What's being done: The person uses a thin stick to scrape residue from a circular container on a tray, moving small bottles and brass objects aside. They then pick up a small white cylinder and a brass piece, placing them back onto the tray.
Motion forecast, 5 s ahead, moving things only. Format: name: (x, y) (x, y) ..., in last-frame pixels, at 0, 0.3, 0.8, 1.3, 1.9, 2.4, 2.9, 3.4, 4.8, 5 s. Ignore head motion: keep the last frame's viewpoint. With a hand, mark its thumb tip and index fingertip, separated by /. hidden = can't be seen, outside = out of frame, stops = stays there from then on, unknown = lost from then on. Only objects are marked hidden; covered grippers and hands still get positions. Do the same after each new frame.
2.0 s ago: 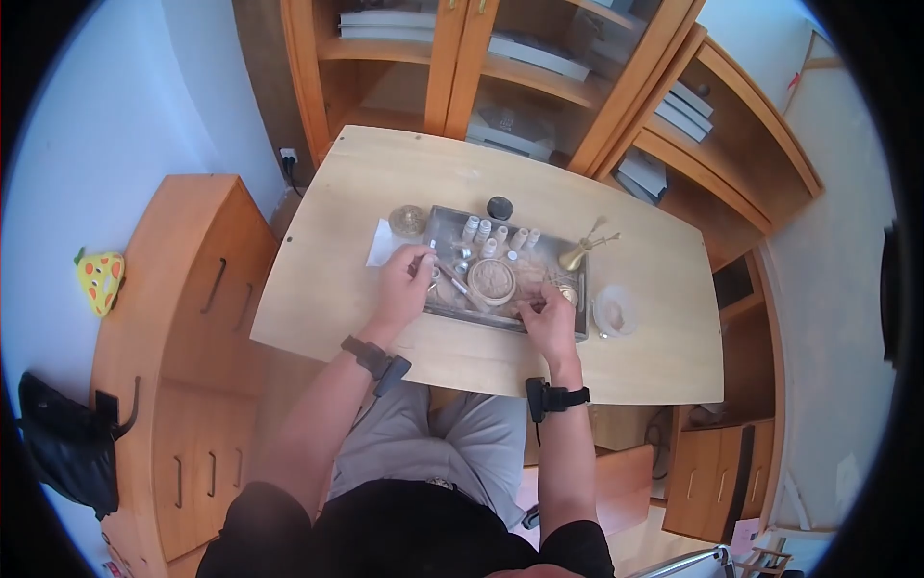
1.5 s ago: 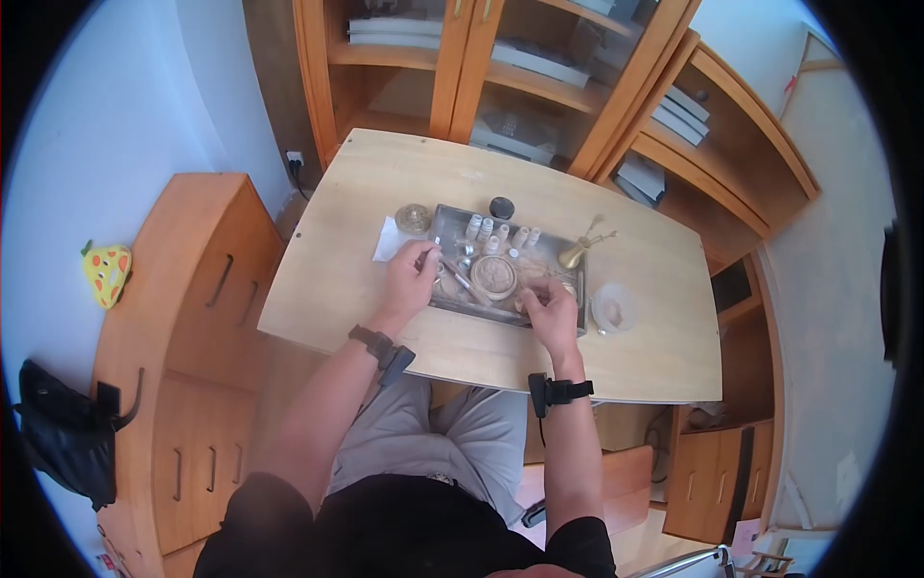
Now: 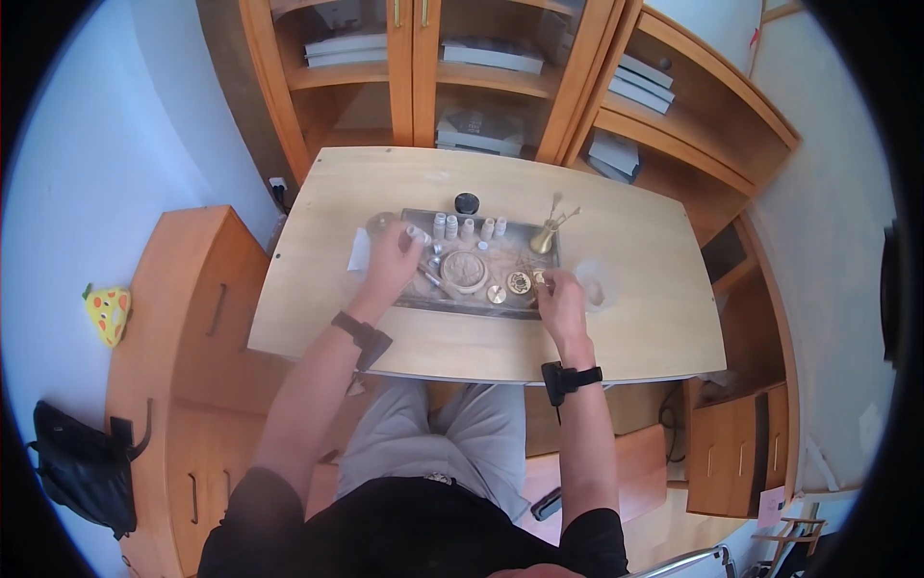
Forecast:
brass ash tamper: (497, 295) (497, 295) (497, 295) (497, 295) (497, 293) (500, 293) (503, 293) (506, 292) (520, 287) (520, 287)
right hand: (544, 283)/(544, 276) (549, 274)/(550, 273) (534, 289)/(533, 279) (549, 270)/(547, 265) (510, 285)/(515, 275) (492, 274)/(490, 271) (496, 269)/(495, 263) (515, 283)/(516, 281) (474, 282)/(473, 269) (478, 281)/(477, 270)

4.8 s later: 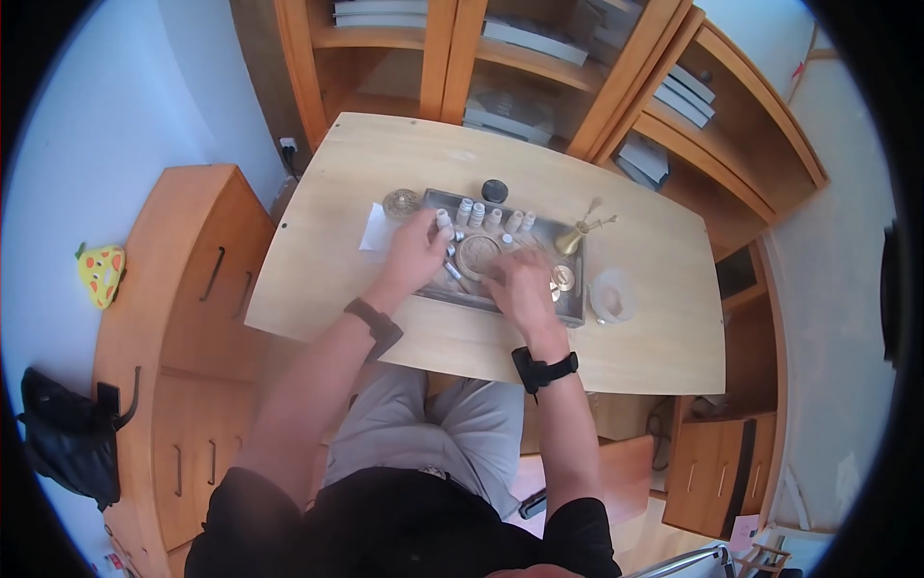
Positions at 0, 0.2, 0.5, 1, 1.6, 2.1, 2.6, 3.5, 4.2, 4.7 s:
round brass ash container: (479, 257) (480, 257) (505, 255) (502, 254) (485, 262) stops
thin brass scraping stick: (601, 223) (601, 223) (601, 223) (601, 223) (601, 223) (601, 223) (606, 220) (528, 246) (537, 261) (537, 258)
right hand: (497, 279)/(497, 265) (500, 278)/(500, 266) (518, 278)/(520, 267) (513, 279)/(516, 268) (533, 278)/(539, 259) (577, 257)/(582, 250) (604, 221)/(604, 223) (519, 261)/(523, 261) (545, 273)/(546, 275) (535, 271)/(539, 275)

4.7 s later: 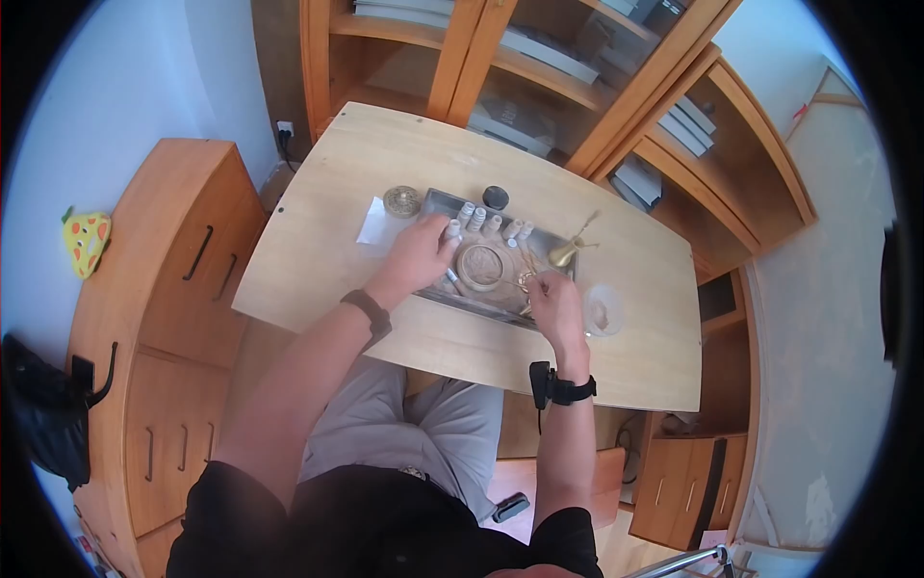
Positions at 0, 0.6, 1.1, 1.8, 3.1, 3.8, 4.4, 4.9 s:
small white vial: (452, 230) (453, 228) (453, 228) (457, 235) (467, 246) stops
left hand: (454, 240)/(448, 230) (454, 240)/(447, 230) (454, 240)/(448, 229) (457, 247)/(451, 234) (461, 255)/(468, 237) (459, 265)/(479, 247) (460, 258)/(471, 243) (461, 258)/(469, 241)
right hand: (532, 280)/(534, 284) (535, 278)/(534, 283) (513, 257)/(512, 259) (515, 258)/(516, 260) (519, 256)/(516, 268) (527, 253)/(518, 265) (531, 253)/(523, 259) (512, 257)/(513, 267)

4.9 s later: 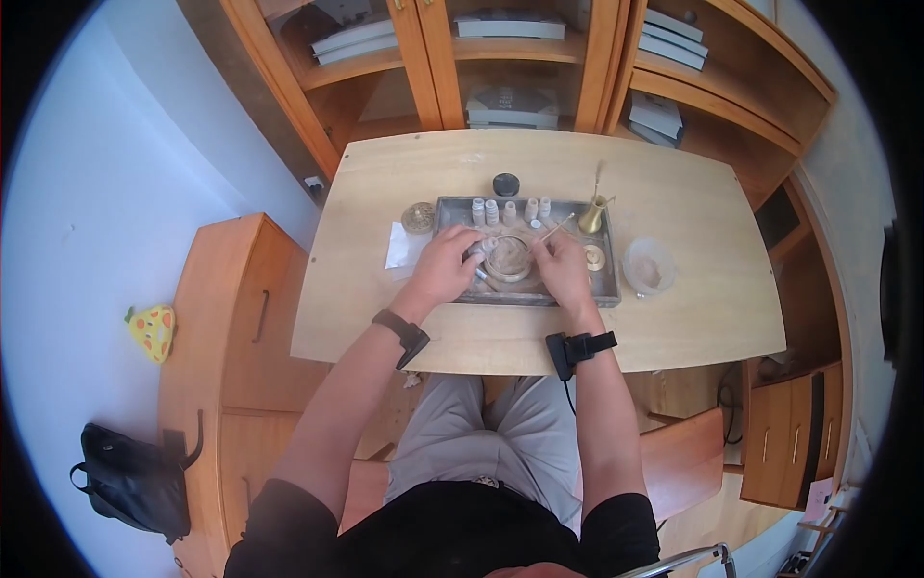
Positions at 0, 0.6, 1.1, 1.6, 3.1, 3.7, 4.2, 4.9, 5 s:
right hand: (532, 240)/(539, 249) (543, 226)/(536, 241) (537, 236)/(530, 234) (530, 241)/(528, 246) (547, 228)/(541, 236) (542, 231)/(535, 234) (539, 240)/(537, 244) (543, 228)/(536, 230) (541, 229)/(534, 229)

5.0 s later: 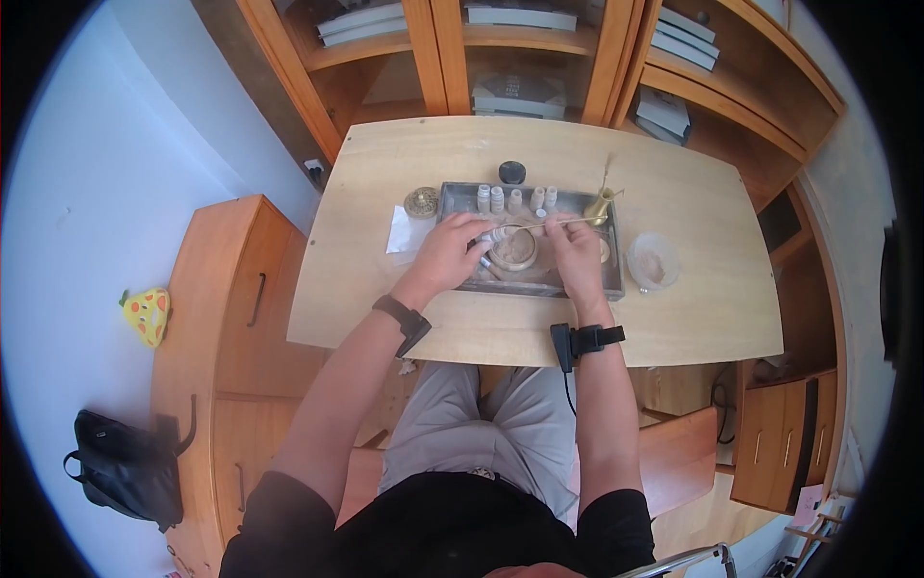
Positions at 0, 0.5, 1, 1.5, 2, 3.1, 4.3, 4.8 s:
right hand: (548, 219)/(541, 219) (547, 228)/(546, 232) (543, 237)/(542, 240) (551, 220)/(545, 223) (544, 224)/(537, 220) (550, 219)/(544, 219) (541, 230)/(536, 237) (542, 225)/(533, 222)

